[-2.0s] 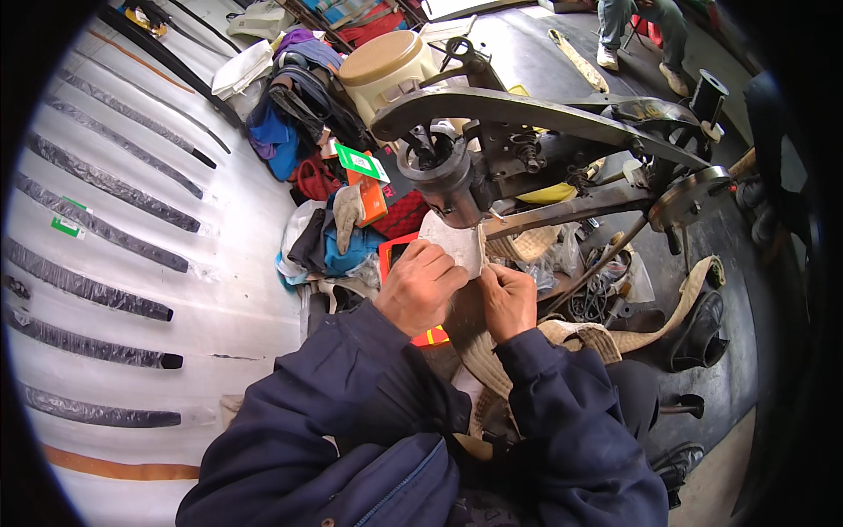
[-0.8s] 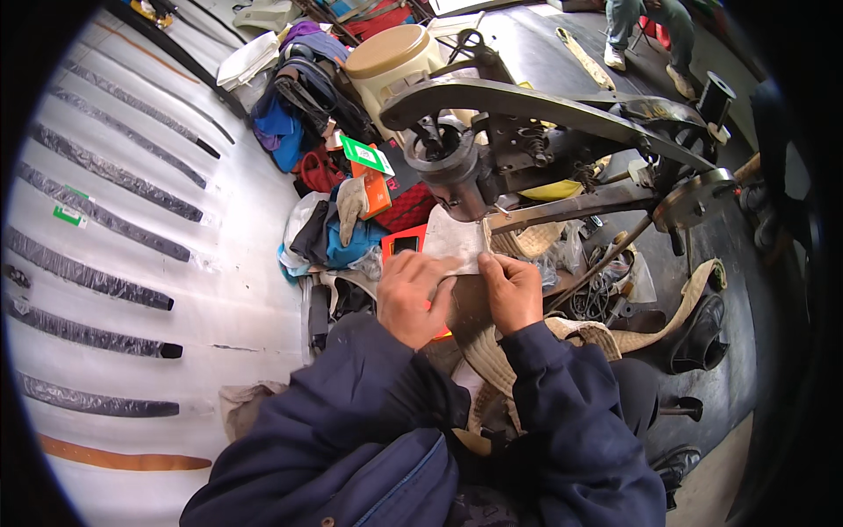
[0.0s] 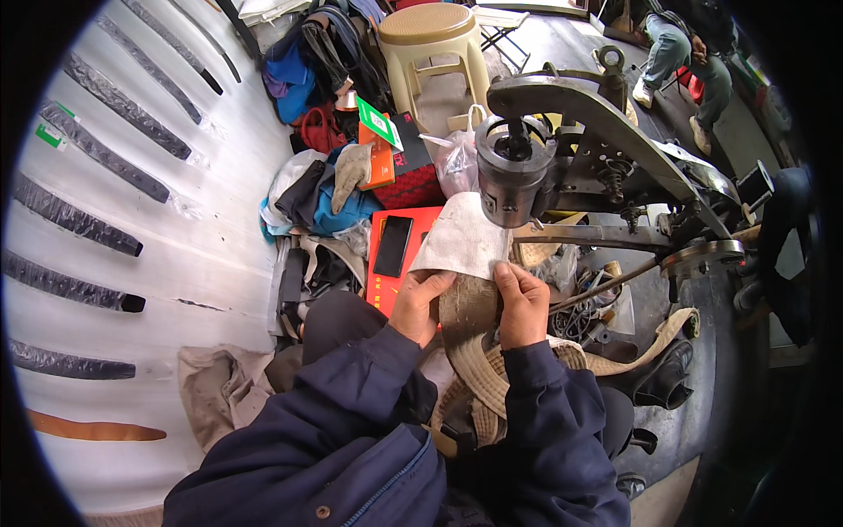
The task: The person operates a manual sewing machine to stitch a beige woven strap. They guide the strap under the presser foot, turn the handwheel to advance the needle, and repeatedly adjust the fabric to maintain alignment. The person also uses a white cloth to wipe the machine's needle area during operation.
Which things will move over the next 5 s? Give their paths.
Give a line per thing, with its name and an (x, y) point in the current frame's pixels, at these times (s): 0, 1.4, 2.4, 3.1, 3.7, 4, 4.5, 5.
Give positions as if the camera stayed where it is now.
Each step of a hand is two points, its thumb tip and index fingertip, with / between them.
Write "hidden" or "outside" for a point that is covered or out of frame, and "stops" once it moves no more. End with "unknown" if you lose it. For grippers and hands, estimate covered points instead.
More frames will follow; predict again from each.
left hand: (451, 270)/(459, 253) (453, 255)/(450, 231) (449, 260)/(448, 244) (475, 278)/(482, 268) (472, 278)/(486, 268) (470, 278)/(491, 264) (470, 281)/(491, 269) (467, 285)/(487, 273)
right hand: (500, 264)/(484, 266) (495, 265)/(491, 283) (490, 268)/(488, 286) (489, 272)/(494, 287) (487, 285)/(477, 273) (488, 286)/(478, 275) (491, 280)/(483, 281) (491, 264)/(486, 283)

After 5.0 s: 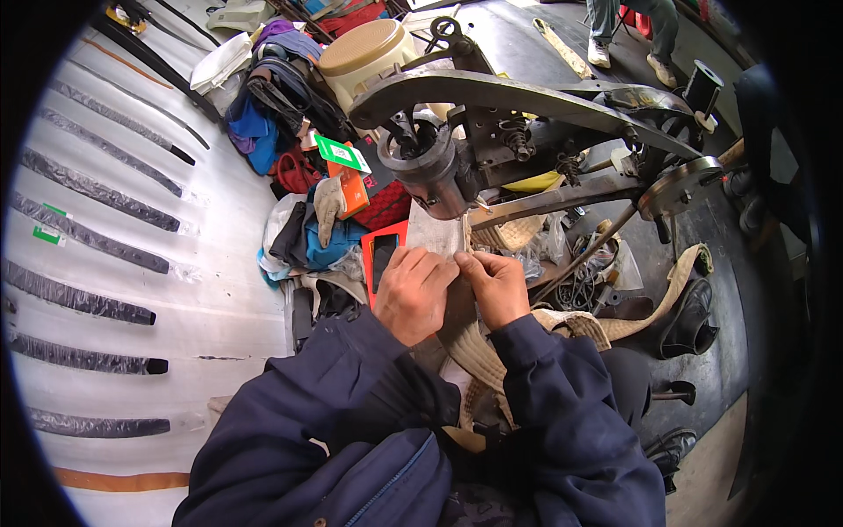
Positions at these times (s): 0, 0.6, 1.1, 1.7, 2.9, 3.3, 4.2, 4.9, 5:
beige woven strap: (479, 357) (462, 323) (442, 341) (441, 346) (500, 353) (505, 339) stops
left hand: (441, 282)/(455, 266) (495, 314)/(514, 310) (470, 272)/(504, 261) (465, 261)/(480, 256) (446, 264)/(456, 249) (445, 263)/(451, 243) (447, 262)/(455, 238) (446, 260)/(455, 246) (447, 260)/(456, 247)
right hand: (461, 257)/(463, 276) (466, 252)/(474, 274) (474, 251)/(486, 275) (476, 250)/(476, 269) (652, 230)/(660, 228) (688, 201)/(688, 195) (718, 192)/(719, 193) (703, 207)/(707, 206) (679, 224)/(681, 225)

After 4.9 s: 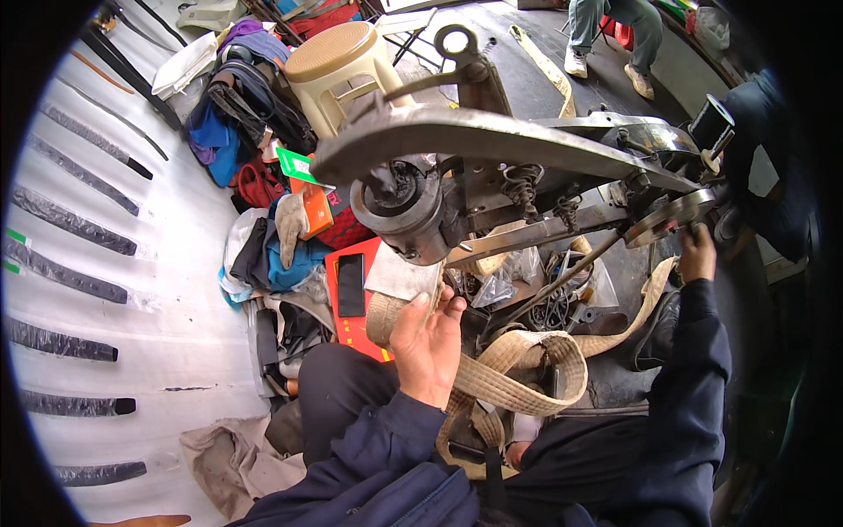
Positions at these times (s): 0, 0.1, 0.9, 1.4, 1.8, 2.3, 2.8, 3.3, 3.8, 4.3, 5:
beige woven strap: (490, 382) (490, 383) (493, 378) (493, 380) (492, 378) (491, 389) (477, 385) (469, 386) (468, 389) (484, 395) (487, 386)
left hand: (420, 299)/(429, 282) (421, 298)/(430, 283) (421, 293)/(431, 276) (422, 291)/(429, 272) (421, 288)/(432, 271) (423, 290)/(436, 283) (422, 293)/(441, 279) (424, 292)/(446, 277) (425, 292)/(449, 278) (430, 290)/(437, 296) (428, 290)/(437, 292)
right hand: (684, 227)/(688, 226) (659, 244)/(661, 245) (667, 229)/(664, 229) (631, 254)/(630, 251) (690, 224)/(695, 222) (571, 273)/(564, 279) (435, 279)/(433, 288) (436, 279)/(437, 280) (442, 275)/(436, 269) (587, 279)/(590, 260) (670, 230)/(675, 219)

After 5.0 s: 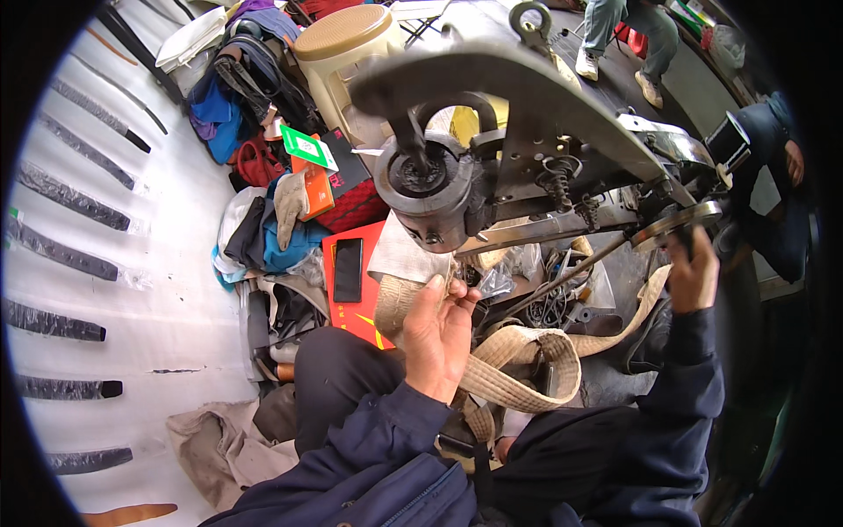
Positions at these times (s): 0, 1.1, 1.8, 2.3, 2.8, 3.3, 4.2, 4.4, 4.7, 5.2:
left hand: (435, 280)/(444, 282) (432, 273)/(444, 275) (432, 271)/(443, 270) (434, 269)/(444, 270) (434, 265)/(444, 266) stops
right hand: (676, 237)/(680, 227) (707, 224)/(709, 224) (695, 226)/(693, 226) (639, 255)/(639, 254) (682, 236)/(688, 236) (703, 222)/(705, 222) (696, 231)/(701, 232) (653, 251)/(656, 249) (699, 222)/(696, 219) (704, 223)/(712, 224)

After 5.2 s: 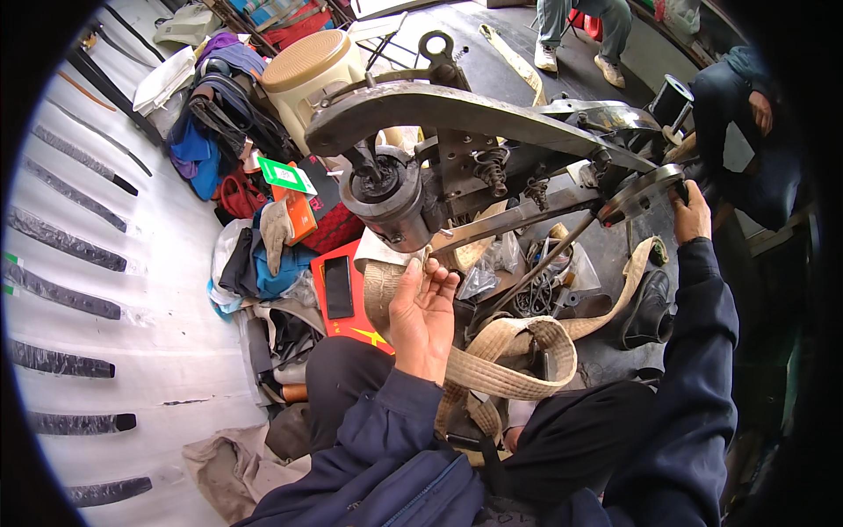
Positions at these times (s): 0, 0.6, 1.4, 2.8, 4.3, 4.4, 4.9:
beige woven strap: (482, 373) (481, 361) (485, 355) (481, 357) (481, 362) stops
white cloth patch: (385, 250) (376, 249) (375, 250) (369, 239) stops
right hand: (673, 189)/(681, 189) (617, 228)/(619, 219) (607, 235)/(608, 231) (641, 214)/(649, 208) (643, 202)/(646, 198) (670, 186)/(675, 187) (674, 189)/(681, 186)

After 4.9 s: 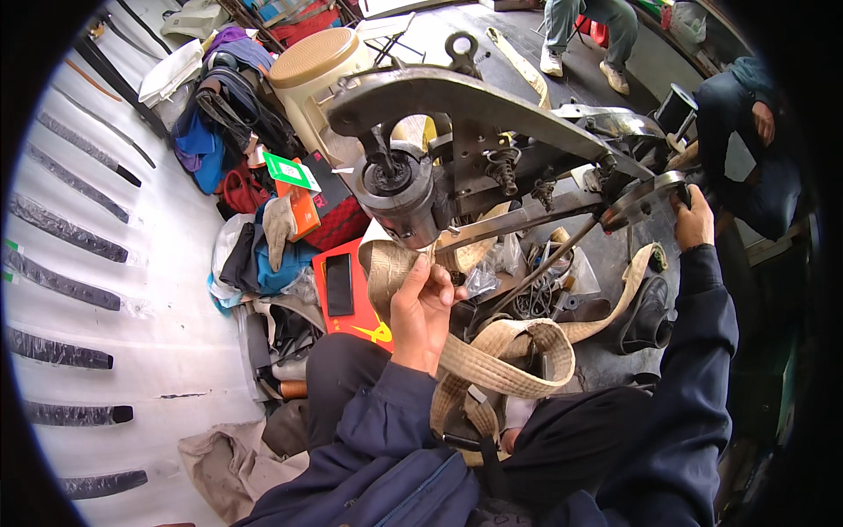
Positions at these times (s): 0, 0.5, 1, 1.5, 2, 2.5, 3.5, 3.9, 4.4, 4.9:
right hand: (675, 196)/(682, 194) (610, 239)/(611, 235) (661, 212)/(670, 209) (664, 201)/(665, 198) (675, 199)/(682, 198) (610, 242)/(614, 236) (664, 210)/(670, 206) (629, 224)/(633, 216) (655, 216)/(664, 210) (670, 198)/(673, 194)

